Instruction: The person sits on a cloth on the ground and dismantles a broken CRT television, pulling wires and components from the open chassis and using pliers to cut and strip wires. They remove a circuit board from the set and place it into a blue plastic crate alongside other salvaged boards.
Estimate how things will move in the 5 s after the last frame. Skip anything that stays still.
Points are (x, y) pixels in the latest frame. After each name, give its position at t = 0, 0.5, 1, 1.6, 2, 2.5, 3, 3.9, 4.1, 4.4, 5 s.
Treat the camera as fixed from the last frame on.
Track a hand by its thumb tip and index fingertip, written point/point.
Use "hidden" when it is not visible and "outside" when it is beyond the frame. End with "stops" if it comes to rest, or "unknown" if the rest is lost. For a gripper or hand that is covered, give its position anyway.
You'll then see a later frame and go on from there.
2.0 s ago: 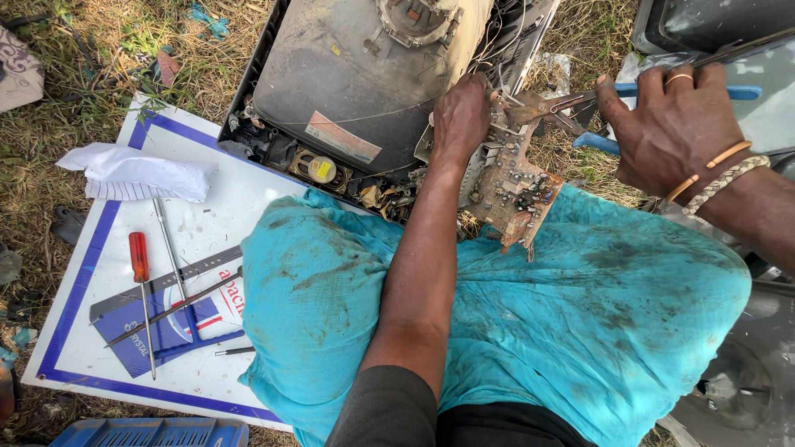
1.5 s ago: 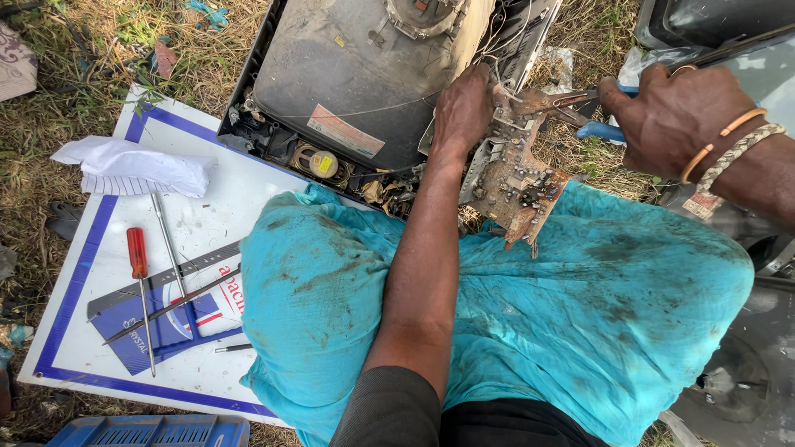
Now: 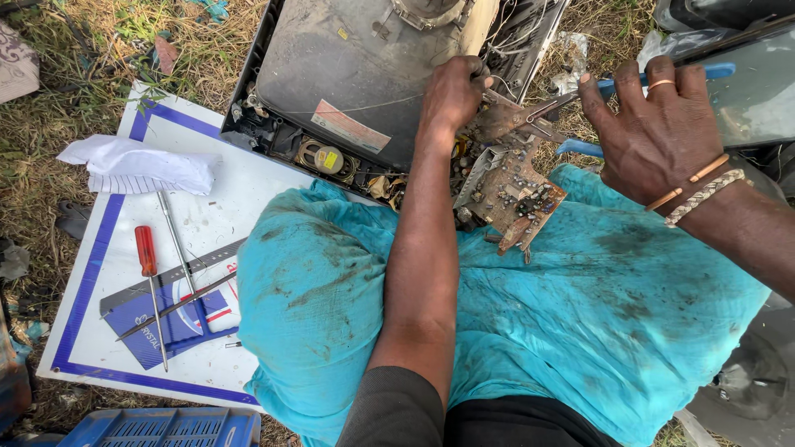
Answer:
blue-handled metal snips: (562, 115) (557, 102) (546, 117) (596, 114) (589, 85) (612, 71) (613, 88) (660, 46) (613, 85) (562, 104) (568, 122)
green and brown TV circuit board: (509, 184) (509, 184) (509, 184) (509, 184) (509, 184) (508, 166) (439, 173) (356, 131) (339, 122) (341, 132) (330, 128)
black plastic board-support frame: hidden hidden hidden hidden hidden hidden (420, 117) (500, 51) (479, 26) (494, 28) (495, 47)
left hand: (490, 81)/(486, 84) (485, 85)/(490, 73) (474, 89)/(487, 67) (463, 53)/(467, 46) (441, 61)/(432, 29) (491, 156)/(449, 91) (377, 151)/(371, 126) (226, 146)/(239, 81) (218, 135)/(242, 81) (221, 152)/(240, 82) (240, 145)/(240, 128)
right hand: (615, 133)/(588, 76) (616, 113)/(581, 59) (604, 144)/(586, 92) (597, 177)/(638, 126) (566, 155)/(613, 105) (546, 138)/(598, 87) (552, 143)/(603, 101) (559, 74)/(559, 69) (553, 75)/(542, 83) (553, 56)/(558, 69) (556, 35)/(568, 34)

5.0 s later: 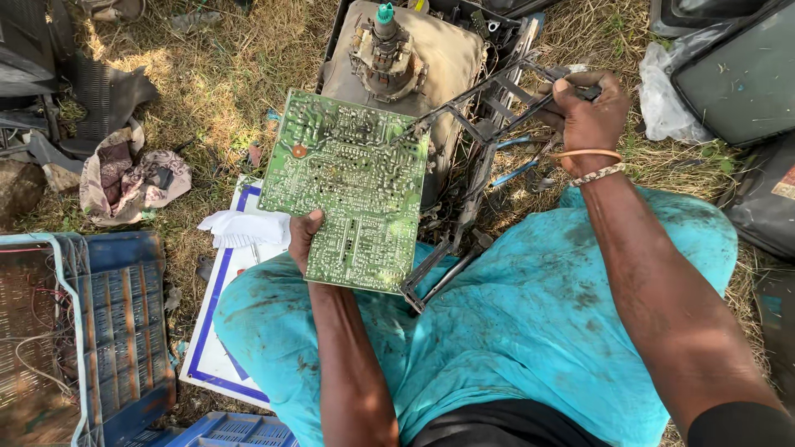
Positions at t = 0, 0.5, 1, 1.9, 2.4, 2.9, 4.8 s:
green and brown TV circuit board: (349, 190) (355, 182) (403, 184) (394, 189) (399, 189) (391, 180) outside
black plastic board-support frame: (507, 103) (539, 77) (567, 61) (540, 77) (544, 76) (513, 127) hidden
left hand: (313, 213)/(315, 202) (328, 223)/(317, 192) (360, 207)/(365, 199) (356, 206)/(355, 188) (374, 198)/(358, 183) (376, 191)/(358, 176) (314, 201)/(227, 221)
right hand: (559, 81)/(572, 77) (601, 59)/(621, 54) (642, 37)/(628, 39) (573, 67)/(544, 24) (531, 63)/(548, 33) (507, 112)/(495, 100) unknown

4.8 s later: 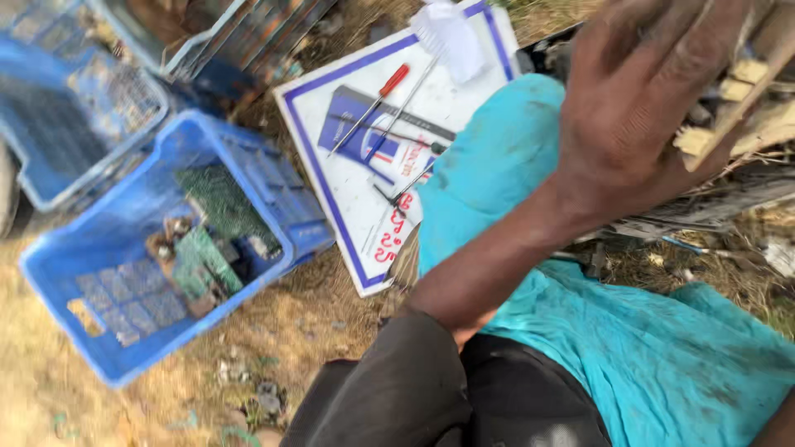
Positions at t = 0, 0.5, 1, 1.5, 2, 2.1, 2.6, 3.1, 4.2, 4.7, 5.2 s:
green and brown TV circuit board: (739, 99) (59, 204) (172, 252) stops
black cable with rubber cap: hidden hidden hidden hidden hidden hidden hidden hidden hidden (723, 207) outside
left hand: (703, 85)/(687, 10) (142, 211)/(43, 205) (455, 239)/(445, 209) (415, 234)/(419, 200) (739, 98)/(749, 84) (737, 99)/(748, 82) (676, 175)/(729, 148) (689, 131)/(680, 120) (735, 69)/(719, 57) (726, 188)/(732, 173) (672, 169)/(669, 165)

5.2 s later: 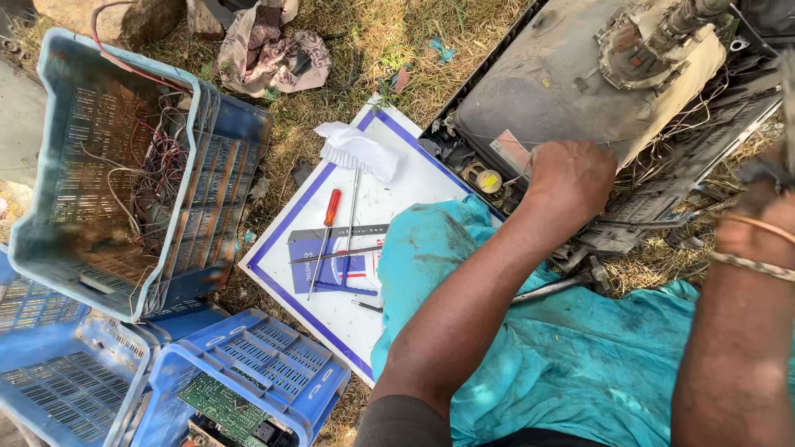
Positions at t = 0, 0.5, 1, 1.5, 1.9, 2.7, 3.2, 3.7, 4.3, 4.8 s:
blue-handled metal snips: (721, 208) (721, 208) (721, 208) (712, 208) (718, 203) outside outside (745, 57) (679, 90) (779, 113)
left hand: (599, 172)/(596, 167) (579, 189)/(569, 173) (544, 218)/(538, 197) (556, 235)/(554, 219) (570, 249)/(573, 239) (667, 202)/(651, 170) (751, 166)/(697, 174) outside outside outside
right hand: (757, 148)/(790, 127) (749, 175)/(755, 172) (642, 238)/(643, 247) (647, 219)/(645, 235) (639, 224)/(645, 241) outside/(789, 207) (647, 236)/(687, 193) (676, 153)/(778, 70) (677, 153)/(758, 59) (693, 194)/(779, 145)

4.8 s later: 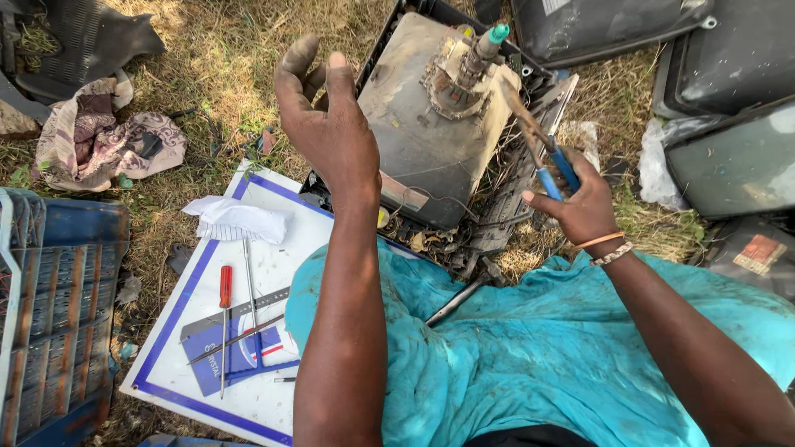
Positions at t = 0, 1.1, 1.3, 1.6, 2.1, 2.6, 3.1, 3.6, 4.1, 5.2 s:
blue-handled metal snips: (534, 137) (617, 184) (610, 174) (574, 183) (425, 161) (460, 150) (392, 156) (404, 163) (407, 191) (633, 184)
thin bare grounding wire: hidden (403, 180) (402, 178) (414, 188) (424, 182) (429, 177) (379, 184) (387, 191) (380, 203) (451, 198)
left hand: (338, 61)/(313, 39) (450, 170)/(441, 180) (446, 168)/(448, 179) (454, 181)/(454, 192) (481, 164)/(486, 176) (456, 163)/(459, 166) (369, 184)/(376, 175) (385, 191)/(388, 184) (382, 200)/(386, 197) (450, 193)/(440, 191)
right hand: (524, 197)/(564, 147) (601, 216)/(588, 211) (588, 218)/(583, 209) (548, 227)/(568, 195) (482, 168)/(440, 125) (518, 159)/(489, 109) (427, 166)/(442, 136) (411, 167)/(440, 142) (431, 205)/(459, 189) (603, 264)/(591, 205)

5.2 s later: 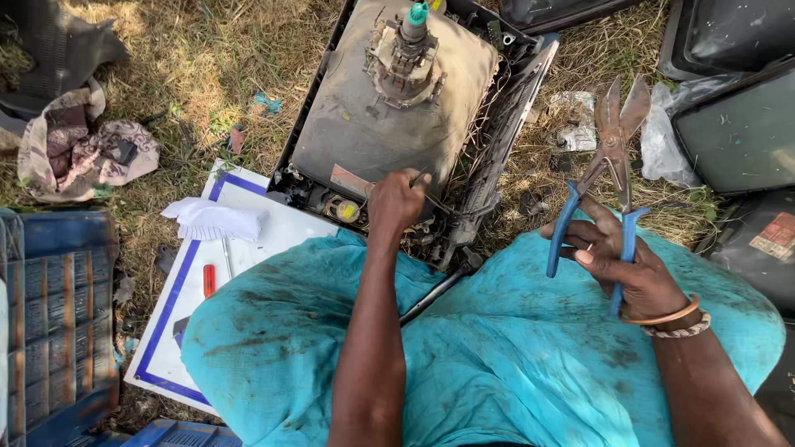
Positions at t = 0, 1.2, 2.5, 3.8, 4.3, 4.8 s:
blue-handled metal snips: (610, 168) (534, 87) (629, 92) hidden hidden hidden
thin bare grounding wire: (429, 186) (507, 35) outside hidden hidden hidden
left hand: (429, 180)/(420, 178) outside outside outside/(129, 436) outside outside
right hand: (579, 257)/(573, 190) (555, 132)/(562, 71) (611, 174)/(640, 121) unknown

